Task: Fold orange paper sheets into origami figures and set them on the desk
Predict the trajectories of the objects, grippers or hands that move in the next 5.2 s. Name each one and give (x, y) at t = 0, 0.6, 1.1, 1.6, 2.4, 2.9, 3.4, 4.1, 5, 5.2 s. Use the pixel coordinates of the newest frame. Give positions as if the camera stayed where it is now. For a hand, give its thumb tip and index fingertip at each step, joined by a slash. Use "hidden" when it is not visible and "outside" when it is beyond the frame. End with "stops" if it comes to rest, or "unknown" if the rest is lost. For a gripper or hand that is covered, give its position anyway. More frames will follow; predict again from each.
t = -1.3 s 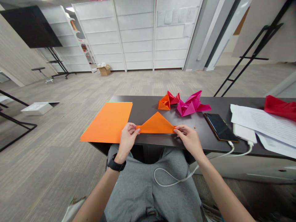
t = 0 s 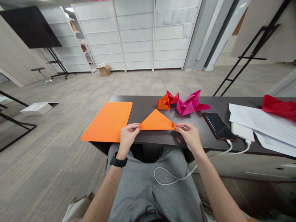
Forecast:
partly folded orange origami paper: (156, 122) (156, 122) (157, 121) (157, 122) (158, 121) (158, 121) (159, 122) (160, 122) (155, 116) (153, 115)
left hand: (140, 128)/(141, 127) (142, 128)/(142, 127) (141, 126)/(140, 127) (141, 127)/(138, 125) (145, 128)/(140, 125) (145, 128)/(142, 125) (145, 127)/(142, 126) (145, 126)/(144, 124) (155, 122)/(150, 118) (154, 119)/(151, 118)
right hand: (174, 127)/(176, 126) (175, 127)/(174, 127) (175, 125)/(174, 126) (174, 126)/(173, 124) (175, 125)/(173, 125) (175, 126)/(173, 125) (174, 126)/(173, 127) (175, 126)/(174, 126) (175, 124)/(172, 121) (170, 127)/(168, 121)

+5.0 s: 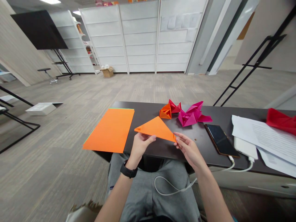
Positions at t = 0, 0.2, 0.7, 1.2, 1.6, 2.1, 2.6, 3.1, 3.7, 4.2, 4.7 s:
partly folded orange origami paper: (156, 128) (155, 128) (155, 126) (156, 134) (158, 134) (159, 134) (159, 134) (160, 136) (159, 139) stops
left hand: (155, 136)/(151, 131) (155, 133)/(152, 130) (156, 133)/(155, 129) (151, 131)/(151, 127) (148, 132)/(149, 125) (153, 132)/(154, 131) (153, 133)/(154, 131) (149, 134)/(152, 131) (145, 135)/(152, 135) (146, 138)/(154, 139) (146, 139)/(152, 140)
right hand: (175, 138)/(173, 133) (171, 140)/(169, 133) (161, 139)/(154, 132) (163, 136)/(157, 133) (166, 134)/(163, 128) (165, 133)/(165, 127) (162, 133)/(161, 130) (167, 131)/(164, 130) (172, 138)/(162, 130) (175, 140)/(163, 133) (173, 143)/(161, 139)

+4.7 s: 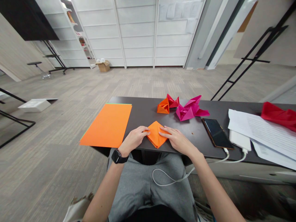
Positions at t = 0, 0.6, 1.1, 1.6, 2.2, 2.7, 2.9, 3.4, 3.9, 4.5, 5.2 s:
left hand: (144, 134)/(150, 135) (151, 144)/(155, 141) (152, 145)/(156, 143) (151, 148)/(157, 144) (150, 152)/(158, 146) (149, 152)/(157, 146) (149, 148)/(151, 138) (148, 139)/(151, 133) (154, 139)/(155, 129) (153, 139)/(155, 128) (150, 148)/(149, 137)
right hand: (170, 137)/(159, 134) (163, 142)/(158, 137) (162, 143)/(161, 146) (164, 144)/(158, 139) (162, 148)/(157, 139) (153, 136)/(150, 127) (152, 137)/(150, 127) (152, 137)/(152, 126) (159, 137)/(155, 126) (158, 139)/(155, 128) (158, 152)/(155, 138)

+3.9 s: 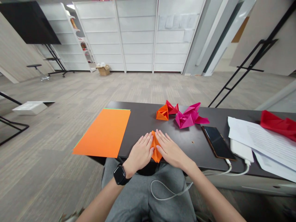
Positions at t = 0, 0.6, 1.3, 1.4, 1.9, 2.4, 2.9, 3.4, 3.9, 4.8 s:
partly folded orange origami paper: (155, 146) (154, 145) (156, 146) (155, 147) (155, 147) (155, 144) (155, 143) (153, 142) (155, 139) (154, 144)
left hand: (153, 147)/(154, 136) (151, 148)/(153, 136) (148, 158)/(147, 146) (148, 157)/(147, 150) (148, 162)/(152, 159) (149, 149)/(149, 142) (149, 148)/(154, 145) (152, 151)/(156, 150) (150, 131)/(151, 129) (149, 148)/(153, 145)
right hand: (157, 146)/(153, 134) (157, 148)/(154, 136) (157, 163)/(153, 147) (157, 164)/(153, 149) (159, 158)/(154, 150) (160, 139)/(153, 138) (161, 150)/(155, 148) (159, 149)/(155, 149) (160, 134)/(159, 137) (158, 148)/(151, 145)

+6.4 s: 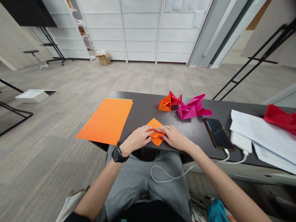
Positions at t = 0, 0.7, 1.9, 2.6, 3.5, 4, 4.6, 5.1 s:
left hand: (151, 137)/(156, 134) (153, 133)/(154, 135) (152, 129)/(152, 132) (150, 123)/(151, 122) (150, 126)/(152, 127) (148, 120)/(149, 118) (150, 125)/(151, 125) (152, 139)/(153, 128)
right hand: (162, 135)/(155, 131) (159, 134)/(156, 134) (157, 130)/(157, 132) (155, 122)/(154, 119) (157, 128)/(153, 130) (156, 121)/(154, 118) (158, 132)/(151, 127) (160, 136)/(154, 127)

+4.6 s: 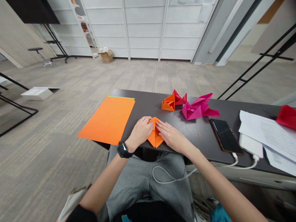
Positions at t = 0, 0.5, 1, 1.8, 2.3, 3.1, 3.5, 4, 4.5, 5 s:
left hand: (153, 125)/(154, 125) (154, 140)/(156, 129) (154, 140)/(156, 130) (144, 131)/(148, 125) (143, 137)/(148, 137) (143, 132)/(143, 135) (143, 130)/(142, 134) (142, 133)/(144, 134) (143, 131)/(144, 129) (147, 127)/(149, 125)
right hand: (161, 133)/(154, 127) (162, 137)/(157, 128) (161, 139)/(155, 129) (169, 131)/(165, 129) (171, 136)/(166, 134) (171, 135)/(168, 134) (171, 133)/(168, 132) (176, 136)/(173, 136) (173, 134)/(171, 130) (172, 131)/(167, 127)

